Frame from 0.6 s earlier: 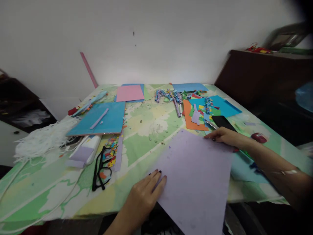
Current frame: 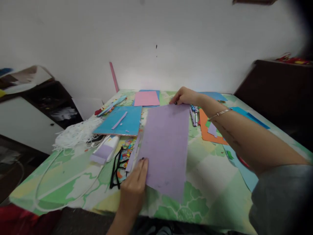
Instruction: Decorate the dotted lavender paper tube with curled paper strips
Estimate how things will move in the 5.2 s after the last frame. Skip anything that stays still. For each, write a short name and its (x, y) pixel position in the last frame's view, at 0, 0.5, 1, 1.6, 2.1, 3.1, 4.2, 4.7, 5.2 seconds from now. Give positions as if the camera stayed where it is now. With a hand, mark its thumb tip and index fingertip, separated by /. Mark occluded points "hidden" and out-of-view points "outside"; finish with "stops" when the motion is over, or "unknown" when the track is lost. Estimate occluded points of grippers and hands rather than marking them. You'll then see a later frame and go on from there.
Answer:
dotted lavender paper sheet: hidden hidden hidden hidden hidden (197, 155) hidden hidden (206, 126)
lavender paper sheet: (165, 145) (211, 161) (196, 144) (171, 142) (185, 146) (180, 137) (146, 87) (142, 96) (142, 96)
left hand: (138, 175)/(148, 159) (185, 173)/(190, 164) (170, 154)/(177, 147) (134, 152)/(147, 143) (180, 170)/(181, 159) (171, 156)/(177, 151) (143, 92)/(144, 93) (154, 105)/(155, 98) (157, 170)/(174, 173)
right hand: (176, 104)/(171, 103) (216, 125)/(209, 126) (197, 113)/(192, 115) (194, 108)/(191, 106) (221, 150)/(222, 143) (211, 155)/(211, 157) unknown

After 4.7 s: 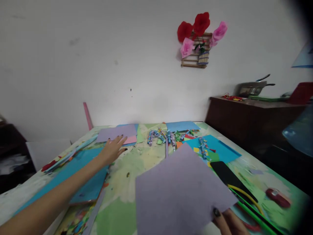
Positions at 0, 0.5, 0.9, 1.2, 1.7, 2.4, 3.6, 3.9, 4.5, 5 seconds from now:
dotted lavender paper sheet: hidden (170, 185) (171, 215) (164, 203) (161, 198) (161, 196) (160, 198) (160, 196) (157, 197) (157, 197)
left hand: (125, 148)/(127, 138) outside outside outside outside outside outside outside (165, 234)/outside (163, 230)/(166, 234)

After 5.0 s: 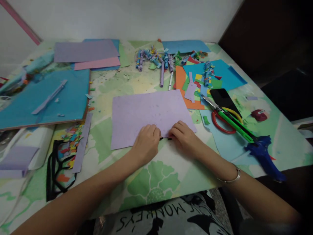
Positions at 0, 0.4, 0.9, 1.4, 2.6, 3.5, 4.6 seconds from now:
left hand: (156, 136)/(158, 138) (158, 135)/(158, 138) (158, 136)/(159, 138) (169, 133)/(167, 135) (166, 136)/(179, 136) stops
right hand: (174, 135)/(171, 139) (175, 134)/(170, 137) (179, 133)/(174, 134) (181, 134)/(178, 136) (189, 130)/(185, 134) (191, 130)/(189, 132) (196, 128)/(195, 131)

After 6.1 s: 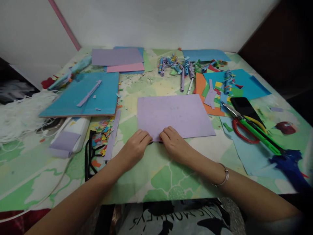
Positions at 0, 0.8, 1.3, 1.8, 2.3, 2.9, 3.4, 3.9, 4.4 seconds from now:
left hand: (150, 141)/(152, 143) (149, 138)/(150, 143) (147, 137)/(149, 142) (141, 139)/(142, 142) (141, 138)/(135, 139) (151, 140)/(145, 137) (154, 138)/(146, 136) (139, 138)/(140, 137) (161, 137)/(160, 137)
right hand: (168, 140)/(162, 144) (157, 142)/(155, 140) (158, 141)/(155, 140) (157, 140)/(156, 139) (159, 138)/(159, 138) (164, 139)/(164, 136) (166, 137)/(166, 135) (173, 136)/(173, 135) (173, 136)/(174, 135)

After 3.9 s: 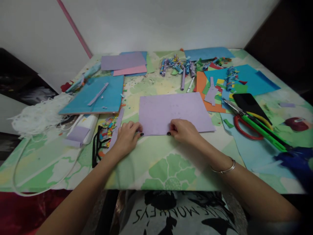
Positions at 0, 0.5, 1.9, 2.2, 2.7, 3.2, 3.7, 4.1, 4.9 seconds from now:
left hand: (140, 133)/(141, 133) (160, 133)/(160, 133) (161, 132)/(161, 132) (158, 130)/(160, 131) (177, 131)/(177, 130) (177, 131)/(177, 131) (183, 131)/(178, 132) (180, 130)/(176, 131) (200, 130)/(200, 128)
right hand: (172, 132)/(172, 132) (172, 132)/(173, 131) (186, 128)/(189, 128) (190, 132)/(188, 132) (187, 131)/(192, 132) (198, 128)/(201, 131) (201, 130)/(205, 132) (211, 130)/(210, 129) (212, 130)/(214, 131)

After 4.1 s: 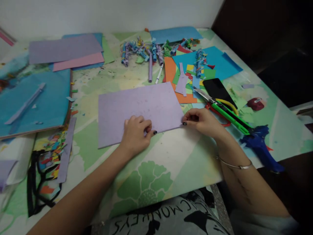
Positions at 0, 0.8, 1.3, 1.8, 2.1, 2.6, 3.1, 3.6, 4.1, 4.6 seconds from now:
left hand: (152, 130)/(148, 133) (173, 126)/(172, 124) (171, 126)/(179, 122) (173, 124)/(180, 108) (165, 124)/(173, 111) (145, 124)/(149, 109) (106, 128)/(112, 113) (134, 141)/(130, 150) (136, 140)/(132, 148) (133, 142)/(128, 149)
right hand: (184, 124)/(182, 124) (185, 124)/(187, 124) (188, 122)/(190, 122) (181, 123)/(183, 109) (182, 126)/(182, 107) (182, 124)/(182, 107) (183, 124)/(182, 106) (144, 141)/(143, 143) (143, 140)/(144, 140) (149, 139)/(150, 138)

